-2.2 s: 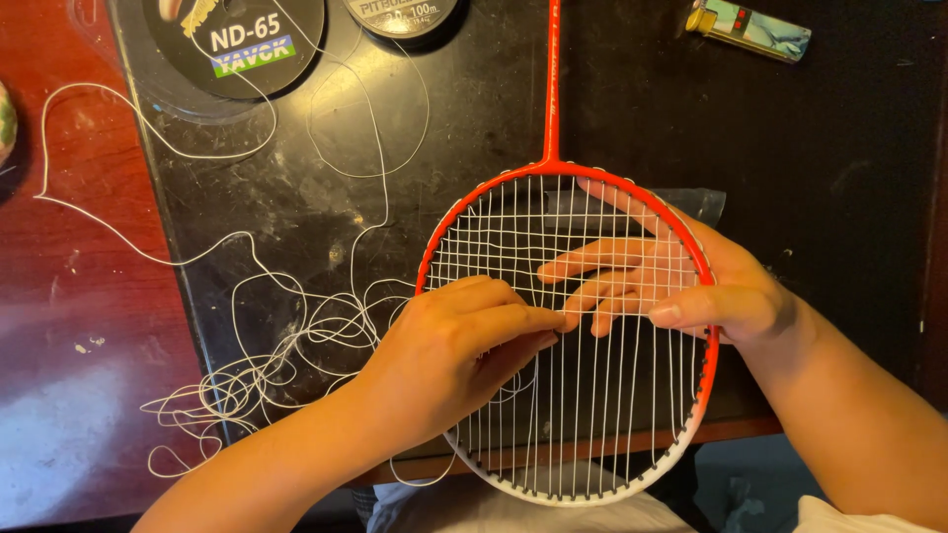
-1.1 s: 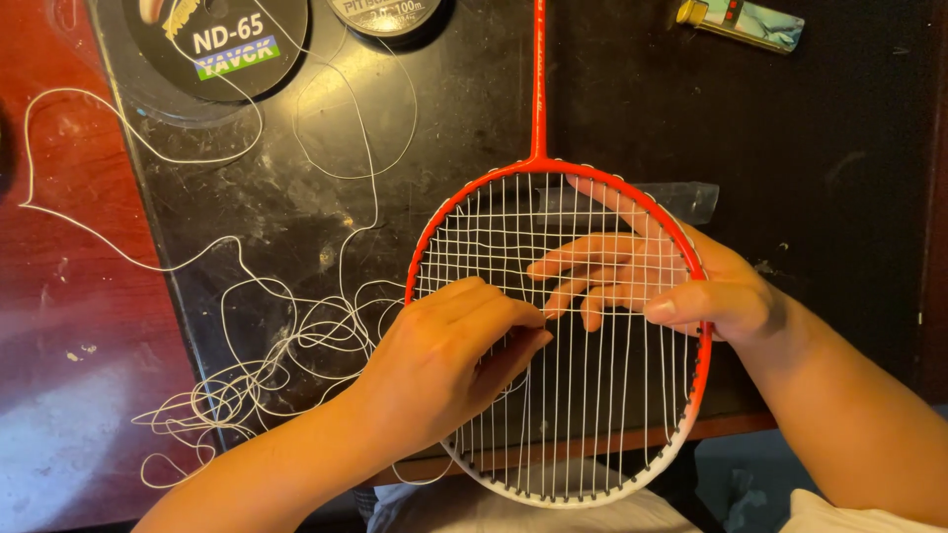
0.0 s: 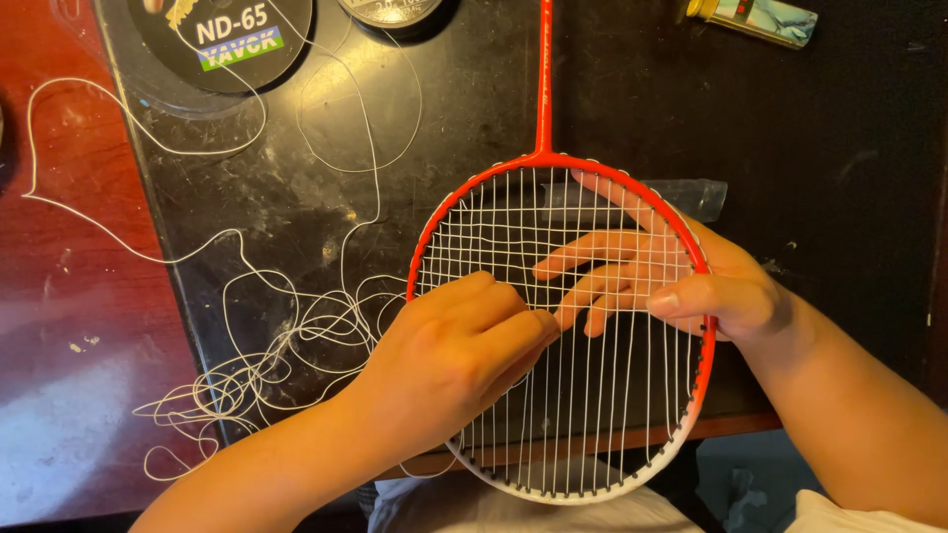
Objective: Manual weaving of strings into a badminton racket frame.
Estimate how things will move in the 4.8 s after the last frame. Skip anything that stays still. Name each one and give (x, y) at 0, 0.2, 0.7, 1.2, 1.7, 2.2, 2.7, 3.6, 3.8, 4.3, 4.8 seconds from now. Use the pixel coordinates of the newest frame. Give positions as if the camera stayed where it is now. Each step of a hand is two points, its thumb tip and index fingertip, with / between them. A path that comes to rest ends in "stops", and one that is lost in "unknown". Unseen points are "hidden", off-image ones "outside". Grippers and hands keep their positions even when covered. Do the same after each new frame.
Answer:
red and white badminton racket: (558, 308) (558, 308) (552, 311) (549, 308) (547, 310) (542, 313) (542, 313) (539, 311) (536, 306) stops
left hand: (546, 352)/(548, 328) (538, 359)/(546, 328) (517, 364)/(516, 347) (536, 351)/(549, 301) (540, 355)/(537, 334) (544, 356)/(547, 331) (543, 358)/(558, 321) (554, 368)/(568, 323) (544, 371)/(570, 313) (551, 352)/(544, 334) (495, 344)/(506, 320)
right hand: (656, 304)/(579, 175) (654, 303)/(579, 177) (652, 302)/(571, 180) (653, 300)/(575, 185) (645, 303)/(570, 185) (635, 305)/(567, 192) (640, 310)/(561, 199) (634, 303)/(569, 199) (635, 303)/(569, 194) (628, 305)/(560, 202) (622, 306)/(554, 206)

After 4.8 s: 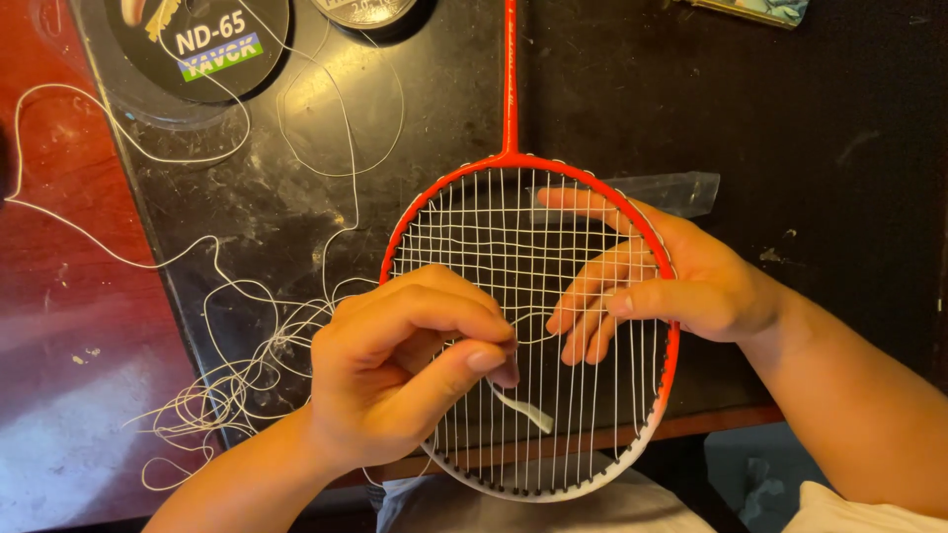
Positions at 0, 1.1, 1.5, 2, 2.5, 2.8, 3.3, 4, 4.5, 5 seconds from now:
left hand: (479, 347)/(490, 324) (528, 378)/(549, 332) (539, 360)/(556, 328) (544, 361)/(557, 330) (560, 357)/(555, 333) (558, 355)/(555, 334) (524, 351)/(522, 337) (537, 374)/(552, 351) (539, 374)/(564, 331) (551, 367)/(556, 336)
right hand: (620, 303)/(551, 200) (612, 302)/(549, 199) (611, 307)/(546, 204) (607, 303)/(546, 205) (605, 305)/(548, 209) (602, 305)/(543, 209) stops

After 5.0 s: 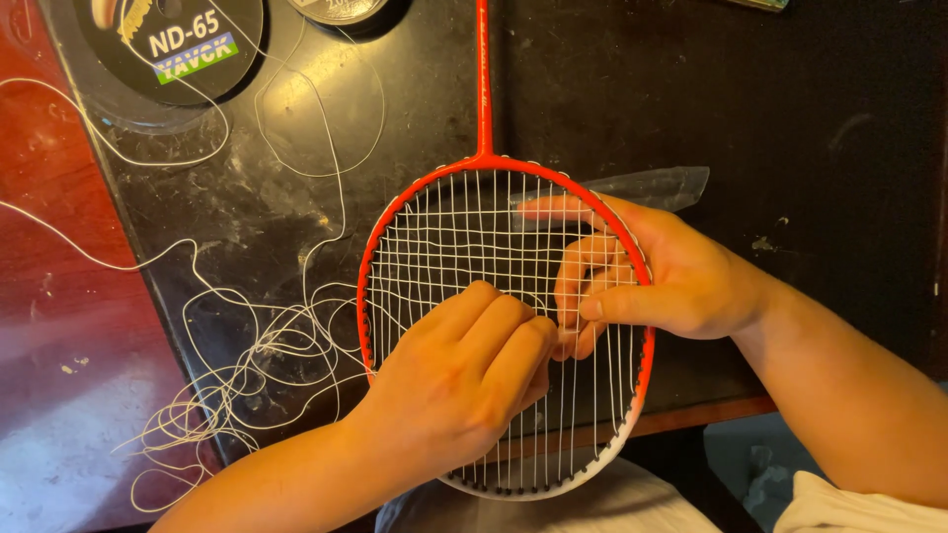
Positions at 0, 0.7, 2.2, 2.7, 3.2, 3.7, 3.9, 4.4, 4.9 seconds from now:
red and white badminton racket: (504, 308) (504, 307) (487, 294) (482, 303) (480, 304) (472, 312) stops
left hand: (541, 368)/(544, 337) (553, 359)/(556, 317) (553, 366)/(569, 306) (549, 367)/(539, 356) (544, 367)/(557, 329) (548, 367)/(581, 309) (568, 368)/(589, 324) (564, 366)/(556, 358) (571, 367)/(553, 370)
right hand: (587, 308)/(523, 208) (583, 308)/(526, 203) (582, 291)/(541, 197) (582, 274)/(533, 206) (579, 273)/(529, 205) (587, 301)/(528, 209) (589, 306)/(530, 208) (591, 305)/(527, 204) (588, 308)/(524, 212)

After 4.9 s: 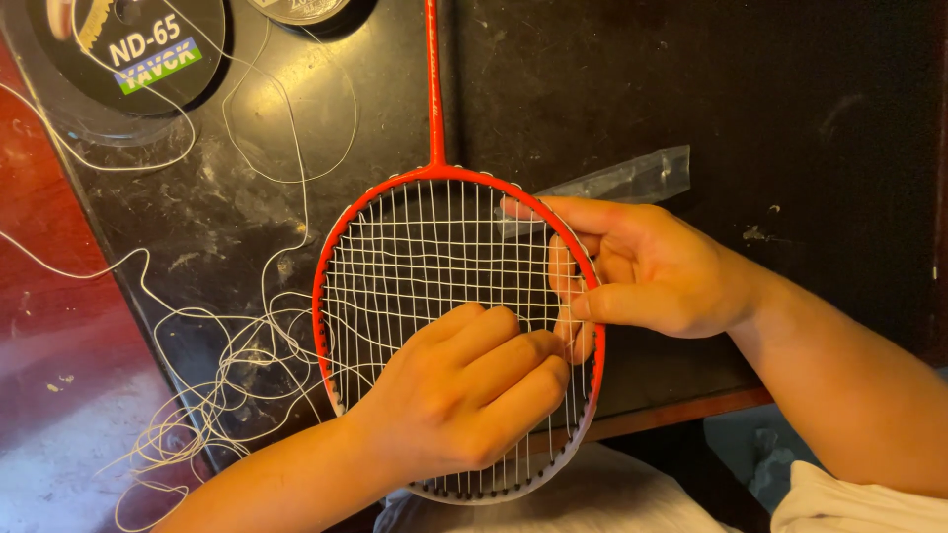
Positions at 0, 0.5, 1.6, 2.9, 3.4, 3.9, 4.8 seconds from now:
left hand: (559, 372)/(540, 375) (548, 379)/(541, 358) (554, 372)/(552, 337) (526, 383)/(520, 362) (552, 375)/(555, 332) (559, 372)/(557, 332) (562, 375)/(567, 335)
right hand: (580, 308)/(515, 209) (581, 325)/(510, 220) (573, 339)/(506, 213) (566, 302)/(506, 227) (567, 302)/(505, 226) (571, 325)/(508, 226) (596, 347)/(520, 229)

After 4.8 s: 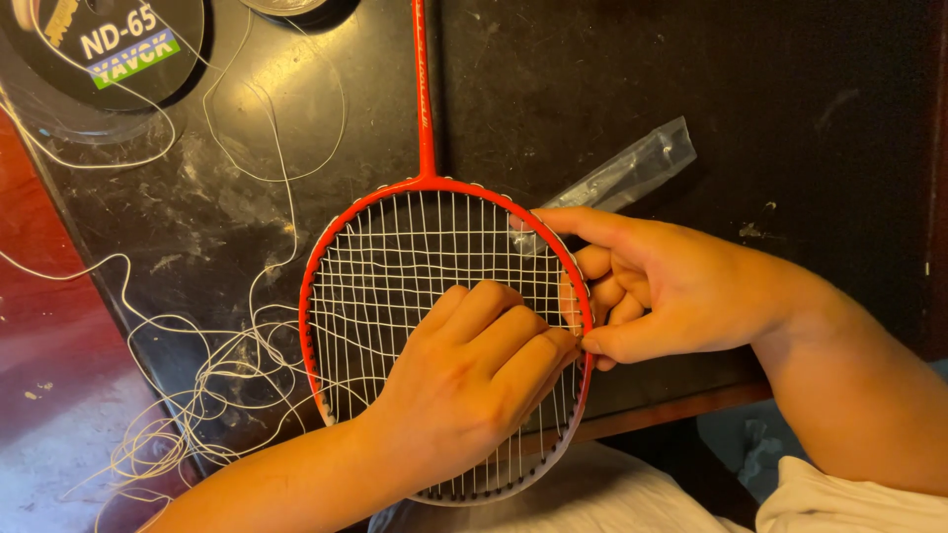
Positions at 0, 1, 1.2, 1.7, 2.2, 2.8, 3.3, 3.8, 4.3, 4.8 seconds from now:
left hand: (564, 375)/(570, 334) (554, 383)/(569, 327) (554, 375)/(566, 331) (559, 371)/(564, 335) (561, 377)/(568, 335) (562, 374)/(569, 333) (555, 382)/(568, 332) (553, 383)/(571, 334) (545, 385)/(554, 327) (543, 364)/(504, 359)

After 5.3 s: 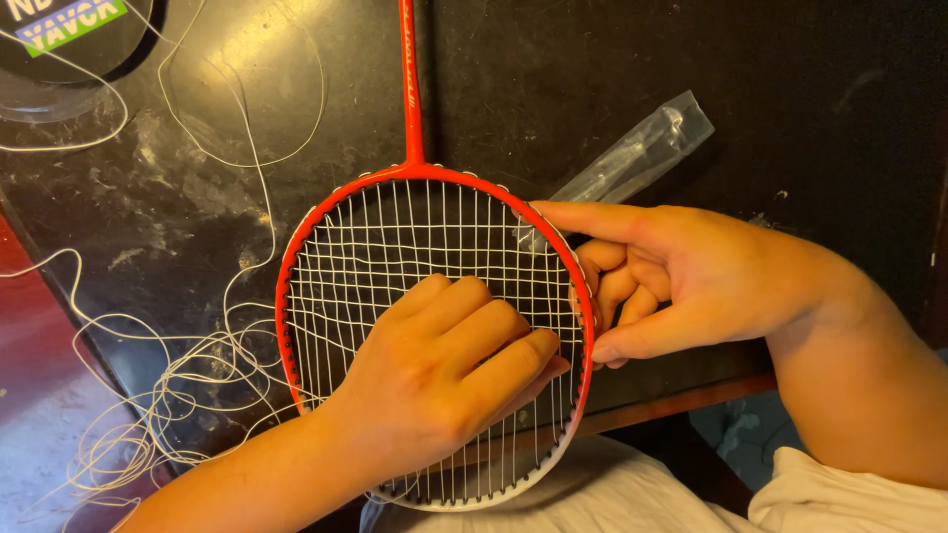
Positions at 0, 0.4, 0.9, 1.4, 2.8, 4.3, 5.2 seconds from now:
red and white badminton racket: (434, 317) (431, 316) (430, 315) (422, 313) (419, 317) (422, 367) (420, 363)
white badminton string: (187, 388) (183, 388) (186, 386) (191, 381) (182, 392) (80, 442) hidden
left hand: (555, 377)/(551, 336) (544, 388)/(559, 344) (555, 369)/(545, 345) (530, 387)/(541, 339) (541, 372)/(538, 337) (321, 225)/(306, 228) (313, 229)/(323, 211)
right hand: (611, 352)/(524, 209) (610, 352)/(524, 209) (606, 352)/(521, 207) (601, 350)/(517, 210) (592, 349)/(517, 211) (640, 348)/(615, 318) unknown

